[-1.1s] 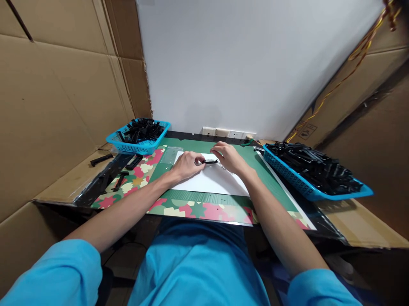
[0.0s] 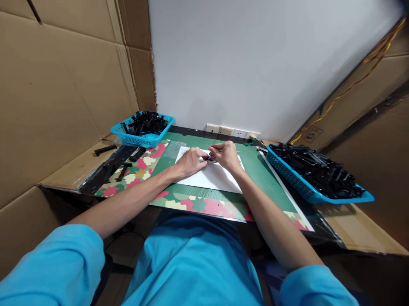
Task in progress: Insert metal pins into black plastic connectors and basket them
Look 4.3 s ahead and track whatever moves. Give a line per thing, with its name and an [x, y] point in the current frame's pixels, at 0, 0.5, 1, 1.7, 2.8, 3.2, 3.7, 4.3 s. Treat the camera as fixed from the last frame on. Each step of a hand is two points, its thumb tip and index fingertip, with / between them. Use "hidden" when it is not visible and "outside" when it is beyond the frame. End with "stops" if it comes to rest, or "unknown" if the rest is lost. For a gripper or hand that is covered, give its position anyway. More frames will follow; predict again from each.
right hand: [208, 148]/[210, 155] [207, 146]/[211, 154] [216, 148]/[216, 155] [216, 160]/[208, 160] [216, 161]/[209, 162] [217, 160]/[211, 160] [213, 157]/[212, 158] [214, 157]/[212, 159]

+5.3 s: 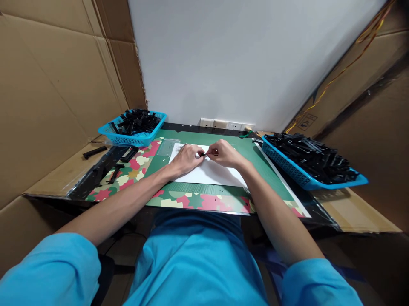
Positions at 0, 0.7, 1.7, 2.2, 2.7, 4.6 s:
black plastic connector: [204, 154] [204, 155] [204, 155] [208, 155] [205, 155] [312, 150]
left hand: [204, 156]/[207, 156] [204, 158]/[207, 155] [204, 158]/[207, 158] [204, 159]/[208, 159] [203, 160]/[207, 160] [322, 155]/[324, 150]
right hand: [211, 155]/[208, 158] [208, 151]/[207, 152] [210, 153]/[210, 156] [209, 139]/[210, 146] [204, 142]/[207, 150] [213, 137]/[212, 143]

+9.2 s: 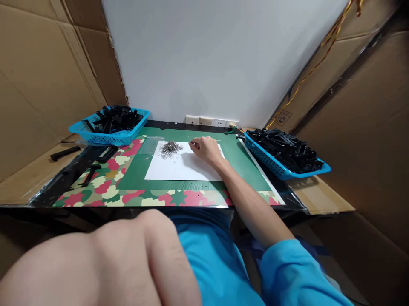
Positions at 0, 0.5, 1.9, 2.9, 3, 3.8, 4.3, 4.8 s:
black plastic connector: hidden hidden [109, 120] [148, 144] [156, 148] [158, 144] [179, 143] [181, 142]
black plastic connector: hidden hidden hidden hidden [151, 152] [146, 160] stops
right hand: [194, 144]/[192, 146] [187, 142]/[185, 145] [182, 157]/[180, 158] [176, 155]/[178, 154] [177, 157]/[178, 157] [186, 152]/[187, 154] [187, 147]/[188, 145] [190, 137]/[190, 136]

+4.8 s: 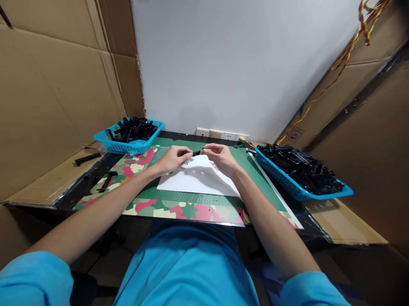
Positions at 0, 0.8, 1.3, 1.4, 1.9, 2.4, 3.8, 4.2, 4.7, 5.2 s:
black plastic connector: [194, 154] [195, 165] [196, 163] [196, 163] [194, 160] [192, 153] [189, 162] [187, 163] [185, 166] [191, 167]
left hand: [194, 154]/[194, 156] [198, 156]/[196, 158] [199, 157]/[198, 157] [198, 156]/[197, 157] [198, 155]/[195, 157] [195, 155]/[199, 147] [187, 153]/[189, 159] [188, 155]/[188, 162] [190, 156]/[189, 163] [192, 147]/[199, 162]
right hand: [203, 150]/[203, 149] [198, 153]/[199, 154] [197, 155]/[199, 157] [197, 155]/[198, 157] [197, 153]/[198, 156] [203, 147]/[204, 150] [197, 155]/[197, 157] [191, 165]/[191, 167] [191, 162]/[191, 165] [192, 160]/[192, 160]

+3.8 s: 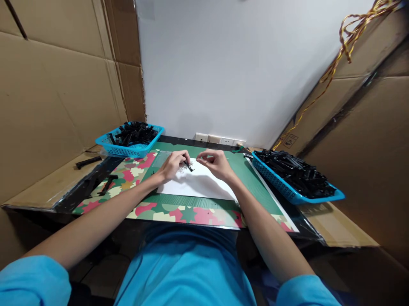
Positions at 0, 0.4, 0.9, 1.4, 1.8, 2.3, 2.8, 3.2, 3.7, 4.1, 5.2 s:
black plastic connector: [189, 166] [186, 167] [185, 170] [191, 171] [191, 171] [192, 172] stops
left hand: [187, 157]/[189, 163] [188, 160]/[188, 166] [190, 160]/[188, 167] [192, 151]/[199, 166] [192, 151]/[199, 166] [193, 152]/[201, 166] [195, 153]/[195, 165] stops
right hand: [197, 160]/[197, 161] [191, 169]/[191, 171] [191, 166]/[191, 169] [192, 164]/[192, 164] [191, 163]/[194, 165] [191, 165]/[193, 166] [191, 165]/[194, 168] [191, 164]/[193, 165] [191, 163]/[194, 164] [192, 163]/[196, 165] [193, 167]/[193, 169]

